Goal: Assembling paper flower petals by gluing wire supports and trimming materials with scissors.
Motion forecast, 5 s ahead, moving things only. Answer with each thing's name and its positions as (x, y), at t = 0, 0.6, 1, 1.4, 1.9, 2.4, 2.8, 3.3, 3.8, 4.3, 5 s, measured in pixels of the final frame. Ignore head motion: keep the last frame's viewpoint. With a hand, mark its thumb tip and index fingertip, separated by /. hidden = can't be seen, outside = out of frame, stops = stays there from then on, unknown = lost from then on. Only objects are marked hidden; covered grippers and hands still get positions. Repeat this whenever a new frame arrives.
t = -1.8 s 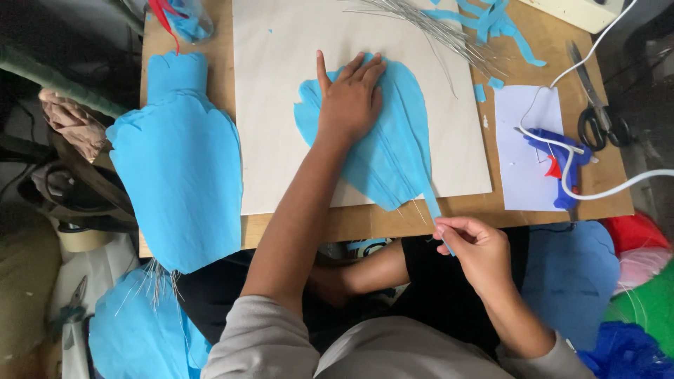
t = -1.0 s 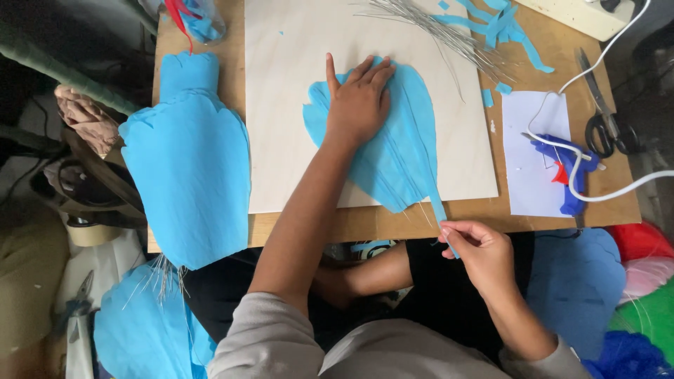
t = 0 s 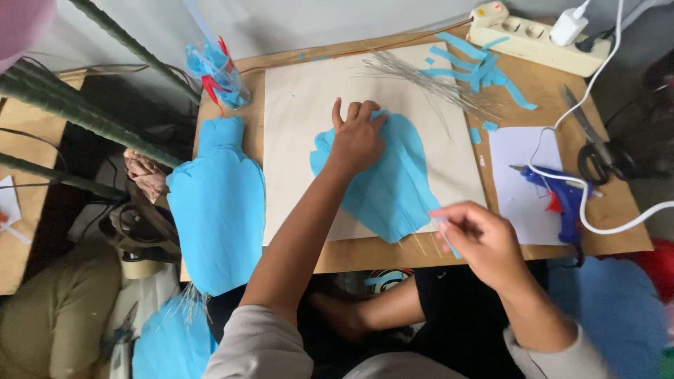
long light blue paper strip: (418, 181) (327, 107) (304, 106) stops
blue hot glue gun: (562, 189) (562, 189) (562, 189) (555, 190) (527, 211) (437, 119) (430, 108) (411, 120) (409, 122) (412, 124) (419, 128)
left hand: (372, 139)/(382, 118) (319, 132)/(315, 119) (307, 135)/(286, 116) (384, 162)/(385, 146) (384, 151)/(369, 119) (390, 156)/(370, 118) stops
right hand: (441, 228)/(435, 215) (466, 241)/(453, 229) (556, 211)/(577, 210) (564, 216)/(575, 206) (537, 245)/(530, 218) (432, 135)/(437, 133) (423, 120)/(429, 120) (405, 133)/(419, 132) (405, 135)/(422, 129) (408, 140)/(429, 128) (411, 141)/(432, 133)

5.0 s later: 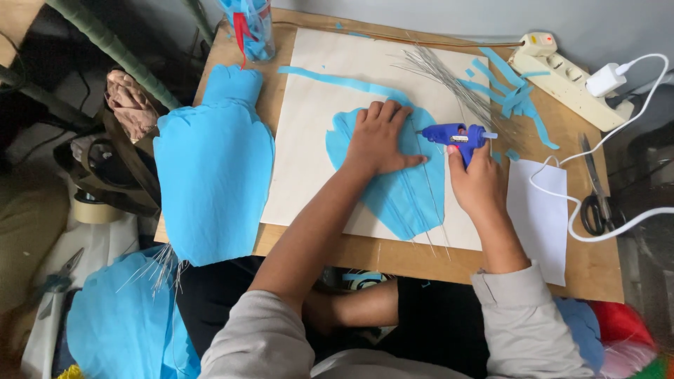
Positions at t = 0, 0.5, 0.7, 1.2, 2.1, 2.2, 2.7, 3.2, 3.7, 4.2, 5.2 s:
blue hot glue gun: (460, 137) (463, 144) (466, 146) (466, 153) (466, 160) (464, 160) (468, 164) (469, 168) (508, 186) (573, 228) (552, 225)
left hand: (422, 161)/(408, 113) (424, 161)/(408, 112) (423, 161)/(409, 112) (423, 162)/(409, 112) (425, 169)/(407, 113) (427, 169)/(408, 110) (428, 170)/(408, 110) (428, 172)/(409, 109) (428, 174)/(411, 106) (424, 174)/(411, 95) (422, 170)/(405, 90)
right hand: (451, 149)/(470, 146) (454, 158)/(471, 149) (456, 159)/(474, 149) (459, 165)/(475, 155) (457, 170)/(474, 164) (456, 173)/(474, 166) (461, 173)/(475, 171) (461, 179)/(474, 183) (493, 201)/(506, 190) (570, 250)/(575, 249) (405, 112)/(415, 107)

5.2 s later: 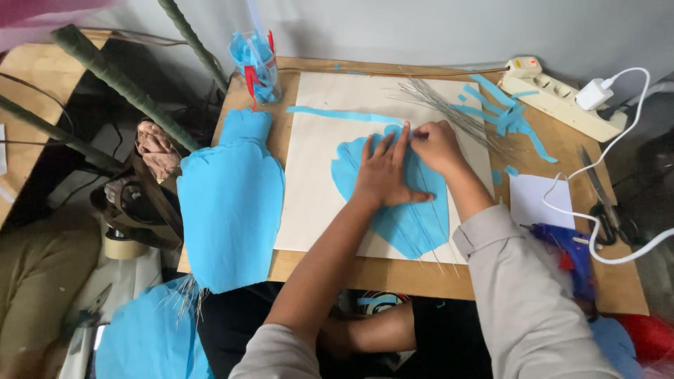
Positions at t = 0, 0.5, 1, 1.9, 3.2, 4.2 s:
long light blue paper strip: (350, 116) (398, 129) (439, 195) (427, 200) (420, 169) (423, 184)
left hand: (428, 198)/(406, 124) (427, 198)/(403, 129) (427, 202)/(405, 134) (427, 203)/(405, 136) (427, 197)/(404, 133) (419, 175)/(415, 148)
right hand: (408, 142)/(417, 137) (418, 143)/(423, 137) (441, 207)/(437, 190) (439, 212)/(425, 194) (426, 166)/(413, 157) (445, 210)/(425, 204)

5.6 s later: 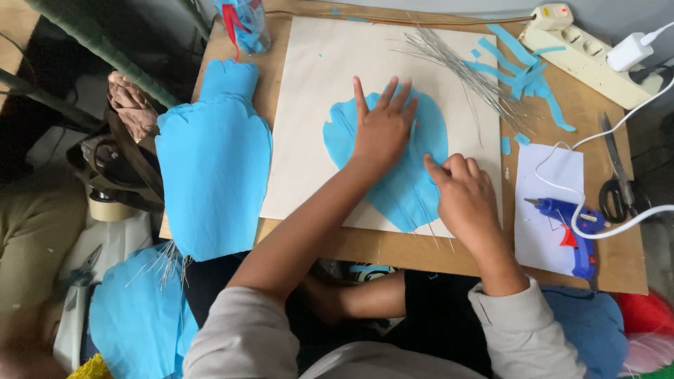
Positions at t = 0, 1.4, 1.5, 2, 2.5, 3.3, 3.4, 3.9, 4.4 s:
long light blue paper strip: (422, 149) (438, 184) (438, 184) (437, 184) (436, 187) (398, 108) stops
blue hot glue gun: (575, 219) (575, 219) (575, 219) (575, 219) (575, 219) (575, 219) (575, 219) (573, 217) (503, 197)
left hand: (411, 122)/(416, 100) (431, 197)/(429, 144) (432, 196)/(430, 144) (431, 196)/(429, 144) (429, 196)/(426, 145) (429, 196)/(436, 163) (429, 196)/(432, 154) (437, 196)/(421, 147) (434, 201)/(421, 148)
right hand: (447, 186)/(427, 162) (453, 224)/(444, 218) (460, 225)/(444, 219) (464, 233)/(447, 223) (452, 235)/(445, 225) (512, 228)/(510, 219) (567, 250)/(570, 245) (579, 249)/(579, 240) (498, 214)/(499, 219)

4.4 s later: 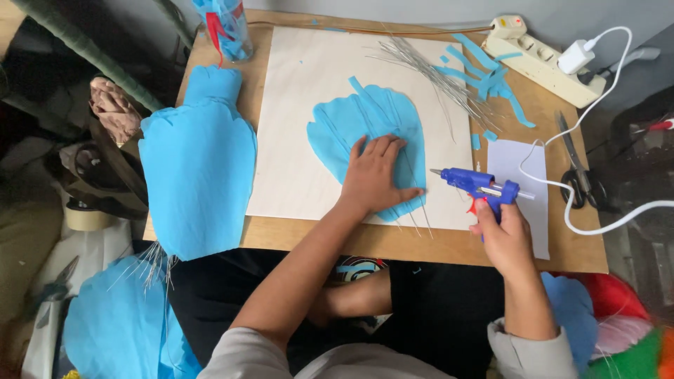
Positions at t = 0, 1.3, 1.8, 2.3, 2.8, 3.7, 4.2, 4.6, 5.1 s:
blue hot glue gun: (482, 188) (446, 163) (452, 170) (456, 176) (461, 183) (466, 194) (469, 202) (471, 206) (474, 209)
left hand: (419, 195)/(403, 145) (419, 195)/(402, 141) (418, 196)/(403, 141) (421, 198)/(404, 140) (422, 199)/(405, 140) (426, 207)/(405, 139) stops
right hand: (479, 203)/(480, 209) (440, 174)/(461, 173) (443, 182)/(463, 179) (449, 188)/(466, 189) (453, 195)/(471, 194) (457, 207)/(478, 203) (460, 214)/(479, 210) (460, 216)/(479, 214) (463, 221)/(483, 218)

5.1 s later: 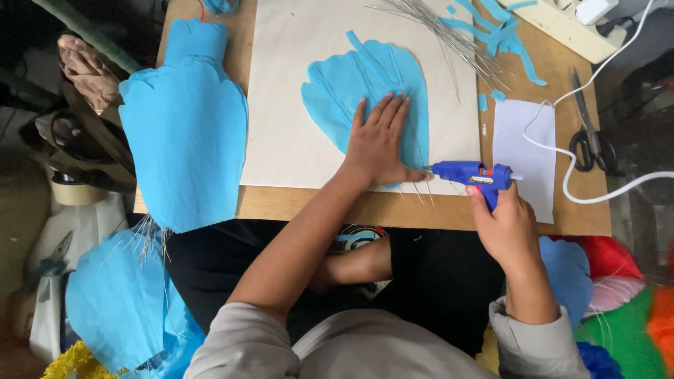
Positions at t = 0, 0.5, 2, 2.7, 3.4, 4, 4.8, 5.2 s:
long light blue paper strip: (375, 65) (375, 65) (375, 65) (378, 66) (417, 131) (413, 139) (413, 137) (407, 110)
blue hot glue gun: (480, 176) (481, 177) (555, 165) (542, 166) stops
left hand: (428, 175)/(407, 100) (428, 177)/(408, 100) (427, 179)/(412, 89) (427, 178)/(405, 85) (423, 177)/(400, 97) (422, 176)/(401, 104) stops
right hand: (467, 189)/(488, 186) (468, 194)/(485, 192) (558, 183)/(569, 194) (408, 110)/(412, 94) (435, 153)/(443, 152) (426, 176)/(430, 182) (417, 180)/(420, 167) (398, 140)/(408, 124)

